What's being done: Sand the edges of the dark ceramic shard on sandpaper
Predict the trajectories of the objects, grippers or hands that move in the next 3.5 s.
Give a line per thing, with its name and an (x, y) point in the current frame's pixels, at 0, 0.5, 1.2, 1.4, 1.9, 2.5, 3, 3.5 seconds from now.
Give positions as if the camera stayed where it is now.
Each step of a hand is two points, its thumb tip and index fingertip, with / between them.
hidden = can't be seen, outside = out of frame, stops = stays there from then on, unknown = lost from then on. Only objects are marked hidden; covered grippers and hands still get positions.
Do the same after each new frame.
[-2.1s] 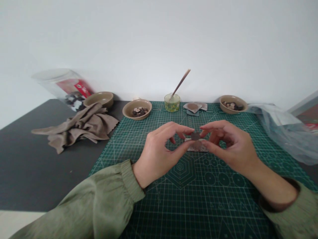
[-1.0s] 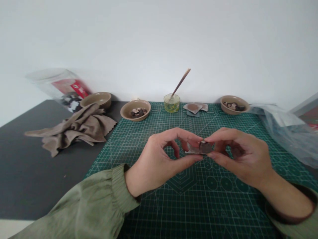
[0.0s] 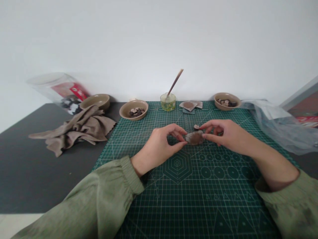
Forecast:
worn brown-stained sandpaper strip: (195, 137) (196, 124) (193, 125) (193, 126) (195, 126) (198, 127) (195, 130) (190, 129)
left hand: (186, 143)/(186, 136) (183, 136)/(182, 125) (183, 128)/(179, 122) (183, 128)/(178, 123) (185, 129)/(181, 124) (189, 135)/(183, 132) (198, 145)/(190, 140) (192, 137)/(190, 136)
right hand: (201, 138)/(200, 131) (208, 131)/(207, 134) (210, 128)/(206, 123) (211, 123)/(206, 118) (204, 130)/(209, 133) (210, 122)/(207, 127) (202, 136)/(208, 138) (201, 134)/(205, 137)

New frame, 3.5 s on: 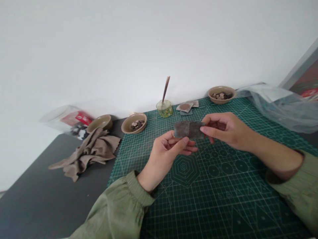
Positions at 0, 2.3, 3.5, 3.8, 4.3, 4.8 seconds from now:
worn brown-stained sandpaper strip: (190, 130) (163, 125) stops
translucent plastic bag: (282, 108) (283, 105) (283, 94) (277, 93) (274, 93) (273, 93)
left hand: (190, 138)/(189, 138) (226, 166)/(229, 158) (290, 93)/(283, 97) (291, 95)/(284, 100) (290, 96)/(283, 100) (285, 97)/(280, 102)
right hand: (198, 134)/(204, 135) outside (281, 103)/(270, 98) (278, 99)/(268, 99) (275, 102)/(270, 105) (268, 106)/(266, 107)

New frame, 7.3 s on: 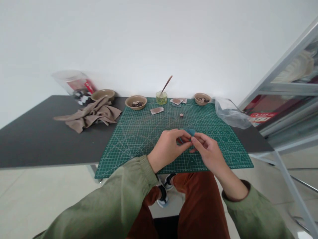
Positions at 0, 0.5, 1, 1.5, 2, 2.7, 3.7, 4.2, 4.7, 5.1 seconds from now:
blue-backed grey sandpaper piece: (189, 133) (176, 131) (177, 133) (178, 139) hidden hidden hidden hidden (177, 140) (179, 141)
blue-backed grey sandpaper piece: (190, 133) (187, 138) (199, 136) (226, 134) (236, 125) (244, 118) hidden hidden hidden hidden
translucent plastic bag: (232, 114) (232, 114) (232, 114) (232, 114) (234, 111) (230, 108) (226, 108) (228, 116) (233, 116) (233, 116)
left hand: (191, 143)/(192, 141) (176, 139)/(178, 133) (171, 137)/(174, 138) (180, 145)/(177, 144) (230, 118)/(232, 110) (229, 106)/(227, 108) (238, 112)/(233, 110) (215, 120)/(214, 110) (158, 120)/(161, 117) (152, 118)/(154, 117)
right hand: (191, 139)/(189, 137) (189, 136)/(187, 139) (201, 136)/(201, 137) (232, 137)/(232, 138) (245, 122)/(241, 130) (250, 124)/(245, 122) (228, 117)/(228, 117) (241, 125)/(241, 125) (179, 142)/(180, 132) (178, 142)/(178, 134)

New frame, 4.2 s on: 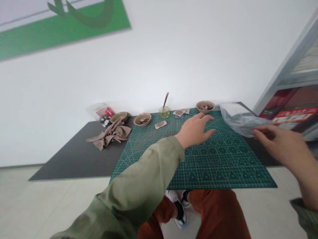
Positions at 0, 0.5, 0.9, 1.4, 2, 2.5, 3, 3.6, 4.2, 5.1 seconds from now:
blue-backed grey sandpaper piece: hidden (180, 153) (183, 154) (171, 133) (176, 136) (175, 137) (174, 138) (173, 139) (174, 141) (173, 136)
translucent plastic bag: (241, 120) (230, 120) stops
left hand: (214, 130)/(213, 119) (161, 133)/(165, 130) (156, 133)/(158, 131) (169, 144)/(169, 126) (174, 142)/(174, 130) (172, 145)/(178, 135) (175, 145)/(177, 132) (177, 146)/(173, 131) (175, 148)/(177, 134) (176, 139)/(175, 139)
right hand: (254, 132)/(255, 131) (180, 156)/(181, 145) (180, 155)/(180, 147) (176, 130)/(175, 132) (183, 128)/(184, 127) (183, 128)/(182, 126) (183, 128)/(182, 125) (184, 130)/(183, 128) (184, 130)/(184, 128) (174, 132)/(176, 132)

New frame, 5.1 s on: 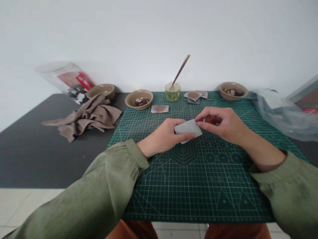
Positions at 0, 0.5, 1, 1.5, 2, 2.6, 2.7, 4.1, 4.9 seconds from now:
worn brown-stained sandpaper strip: (160, 109) (160, 109) (163, 111) (165, 114) (174, 116) (189, 117) (189, 116) (191, 122) (189, 131)
blue-backed grey sandpaper piece: (189, 129) (188, 131) (185, 136) stops
left hand: (198, 136)/(193, 134) (197, 137)/(190, 137) (173, 121)/(172, 108) (169, 120)/(167, 109) (176, 119)/(175, 110) (188, 123)/(182, 121) (188, 122)/(182, 122) (191, 117)/(190, 117) (189, 126)/(189, 127)
right hand: (196, 124)/(195, 123) (196, 127)/(198, 127) (203, 115)/(203, 116) (202, 114)/(201, 118) (198, 118)/(196, 114) (201, 114)/(200, 116) (199, 115)/(200, 114) (193, 121)/(194, 123) (192, 130)/(194, 132)

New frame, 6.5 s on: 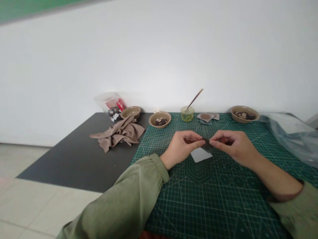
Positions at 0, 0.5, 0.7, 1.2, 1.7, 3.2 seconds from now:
worn brown-stained sandpaper strip: (207, 144) (207, 144) (206, 147) (205, 146) (205, 142) (209, 137)
left hand: (209, 144)/(203, 143) (210, 145)/(204, 143) (208, 142)/(205, 144) (207, 140)/(204, 143) (203, 135)/(206, 138) (204, 136)/(201, 136)
right hand: (208, 142)/(210, 145) (208, 142)/(210, 145) (207, 144)/(209, 146) (208, 145)/(210, 146) (210, 139)/(211, 144) (215, 132)/(213, 135)

